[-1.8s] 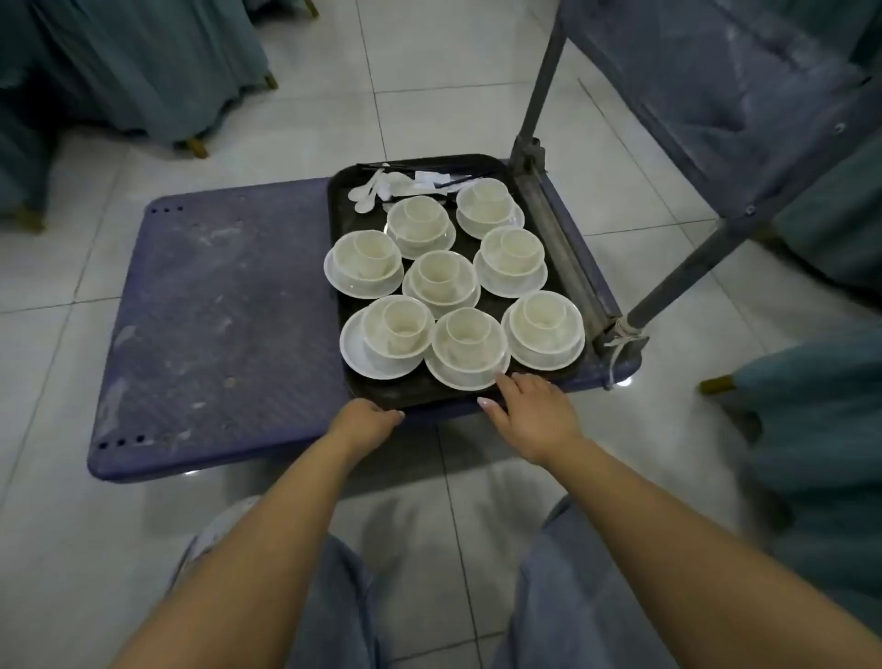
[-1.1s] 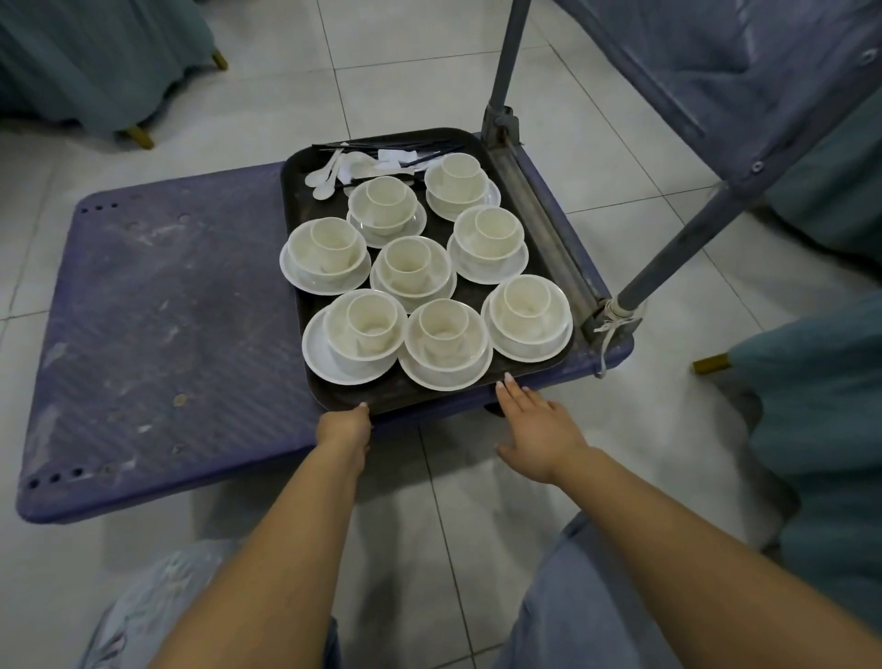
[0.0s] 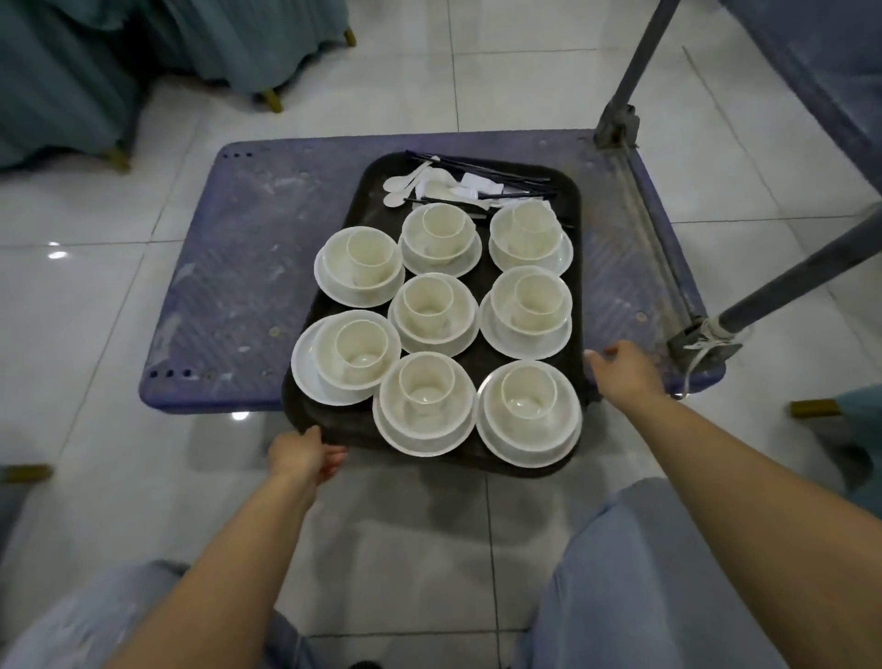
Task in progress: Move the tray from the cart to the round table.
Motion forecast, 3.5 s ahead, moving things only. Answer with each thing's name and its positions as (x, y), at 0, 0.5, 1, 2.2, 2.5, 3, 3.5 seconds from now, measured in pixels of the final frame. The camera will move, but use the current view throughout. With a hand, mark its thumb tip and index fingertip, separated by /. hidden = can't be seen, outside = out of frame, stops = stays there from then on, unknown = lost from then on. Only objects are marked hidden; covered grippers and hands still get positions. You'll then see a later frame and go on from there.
dark brown serving tray: (449, 306) (422, 315) (402, 334) (383, 346) (381, 348) (386, 359) (385, 359)
small white plate: (528, 418) (490, 435) (392, 467) (323, 479) (319, 478) (268, 471) (259, 471)
white bowl: (531, 407) (490, 423) (387, 457) (317, 467) (313, 468) (259, 461) (250, 462)
small white cup: (528, 395) (486, 411) (381, 444) (311, 459) (307, 458) (253, 449) (245, 448)
left hand: (313, 429)/(328, 435) (345, 441)/(361, 451) (258, 434)/(266, 431) (216, 384)/(222, 404) (223, 378)/(235, 398) (200, 374)/(199, 388) (197, 391)/(215, 396)
right hand: (587, 349)/(605, 354) (554, 350)/(557, 359) (493, 411)/(491, 429) (578, 300)/(599, 292) (574, 287)/(582, 288) (604, 336)/(606, 342) (544, 290)/(569, 291)

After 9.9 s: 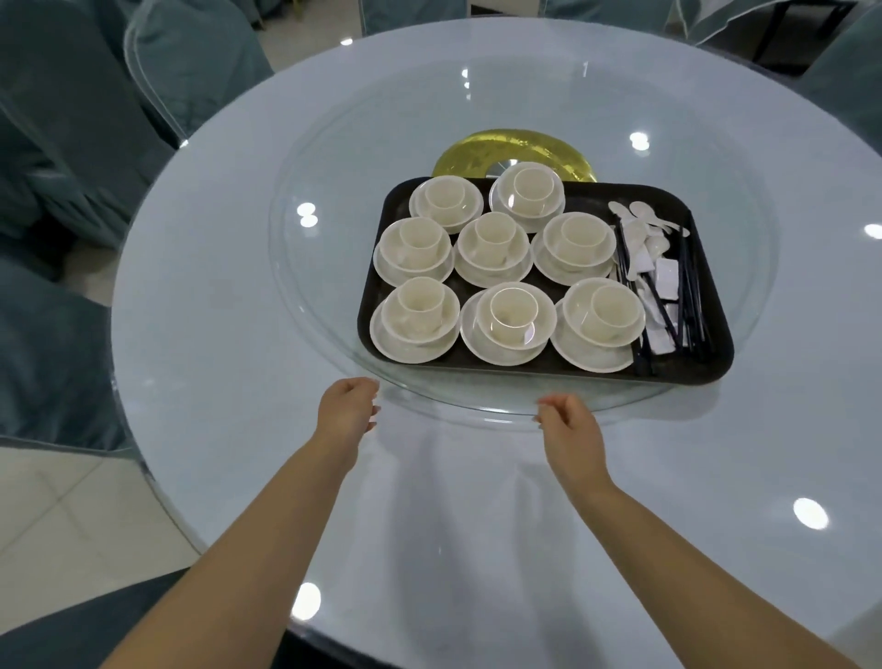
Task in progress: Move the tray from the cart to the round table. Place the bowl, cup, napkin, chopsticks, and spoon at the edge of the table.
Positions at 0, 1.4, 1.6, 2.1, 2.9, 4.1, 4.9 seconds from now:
small white plate: (415, 328) (393, 355) (382, 381) (364, 456) (370, 454) hidden (361, 447)
white bowl: (420, 312) (403, 336) (394, 365) (372, 448) (373, 449) (364, 440) (349, 456)
small white cup: (420, 301) (403, 324) (394, 352) (371, 437) (371, 441) (356, 427) (419, 431)
left hand: (373, 380)/(375, 384) (374, 384)/(383, 397) (361, 408)/(369, 422) (338, 484)/(341, 508) (326, 490)/(328, 502) (397, 437)/(347, 385) (337, 470)/(311, 451)
right hand: (543, 406)/(537, 403) (477, 413)/(471, 414) (452, 394)/(452, 384) (412, 436)/(400, 442) (421, 445)/(417, 446) (367, 465)/(376, 396) (419, 457)/(431, 414)

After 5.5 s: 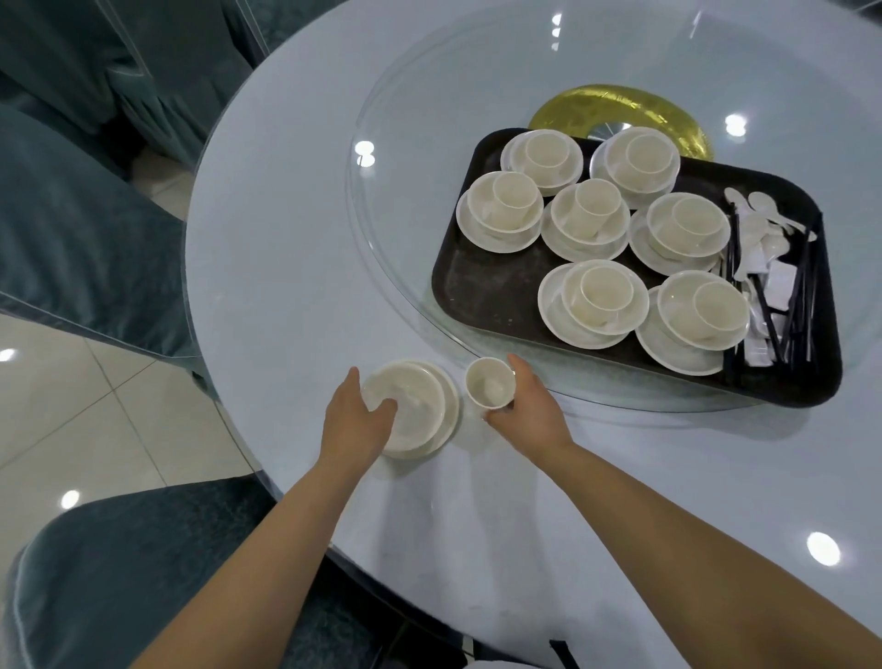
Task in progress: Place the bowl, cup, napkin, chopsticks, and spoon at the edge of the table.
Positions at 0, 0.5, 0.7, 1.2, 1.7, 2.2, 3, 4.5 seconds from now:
small white folded napkin: (758, 352) (758, 352) (758, 352) (758, 352) (755, 350) (759, 349) (743, 383) (504, 452)
left hand: (390, 395)/(350, 364) (478, 349)/(476, 334) (539, 338)/(545, 330) (607, 338)/(617, 337) (594, 343)/(605, 342) (580, 345)/(586, 347) (605, 380)/(618, 379) (483, 482)/(503, 465)
right hand: (483, 412)/(507, 355) (580, 398)/(590, 350) (658, 386)/(664, 354) (771, 376)/(759, 382) (744, 364)/(746, 370) (747, 357)/(751, 366) (738, 407)/(751, 420) (520, 456)/(528, 467)

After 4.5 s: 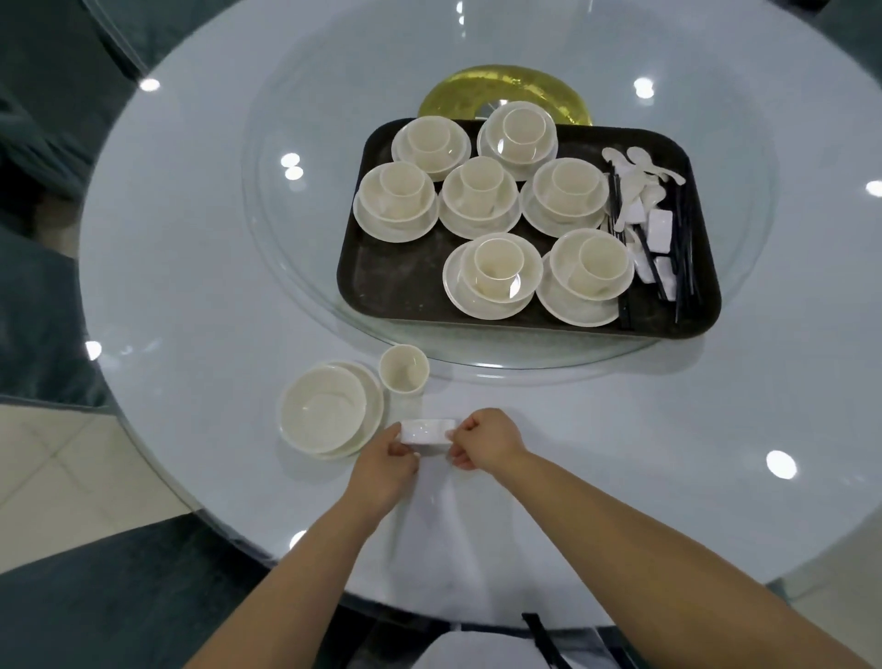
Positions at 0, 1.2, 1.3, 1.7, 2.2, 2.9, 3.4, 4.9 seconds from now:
pair of black chopsticks: hidden (690, 250) (690, 250) (696, 236) (691, 233) (684, 280) (582, 324) (507, 345)
left hand: (409, 465)/(426, 445) (529, 375)/(531, 378) (541, 367)/(542, 371) (555, 357)/(559, 360) (544, 357)/(549, 360) (547, 376)/(554, 382) (563, 371)/(575, 387) (483, 435)/(495, 429)
right hand: (450, 433)/(457, 442) (674, 317)/(671, 319) (687, 312)/(686, 312) (685, 280)/(693, 286) (688, 275)/(690, 284) (656, 333)/(661, 354) (558, 386)/(558, 403) (505, 295)/(500, 310)

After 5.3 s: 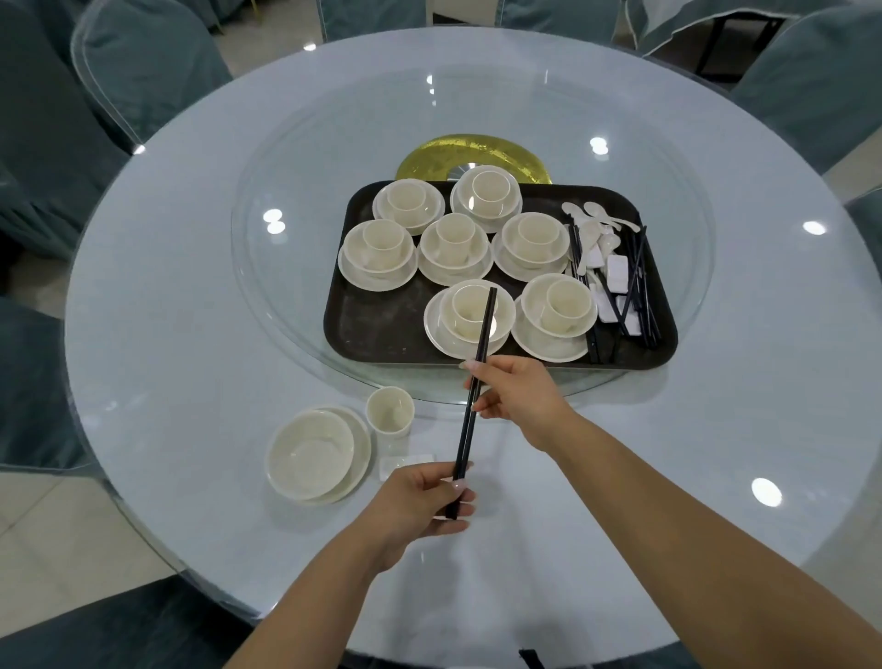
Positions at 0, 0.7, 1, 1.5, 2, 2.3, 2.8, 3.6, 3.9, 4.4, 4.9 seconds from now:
pair of black chopsticks: (473, 403) (435, 497) (429, 515) (431, 526) (431, 526) (432, 526) (423, 526) stops
white soup spoon: (588, 240) (588, 240) (588, 240) (588, 240) (588, 240) (588, 240) (588, 240) (588, 240) (587, 240) (595, 250) (509, 299)
left hand: (460, 484)/(472, 469) (440, 575)/(438, 581) (440, 571)/(420, 568) (437, 535)/(418, 544) (408, 495)/(398, 486) (413, 493)/(403, 486) (433, 451)/(431, 461) (533, 336)/(533, 342) (528, 329)/(527, 336) (514, 336)/(516, 342) (479, 367)/(485, 370)
right hand: (467, 363)/(463, 373) (427, 465)/(429, 468) (427, 487)/(428, 482) (426, 490)/(441, 483) (429, 491)/(438, 485) (427, 491)/(439, 485) (473, 428)/(484, 442) (605, 275)/(601, 284) (580, 261)/(588, 276) (598, 267)/(596, 280) (513, 338)/(511, 351)

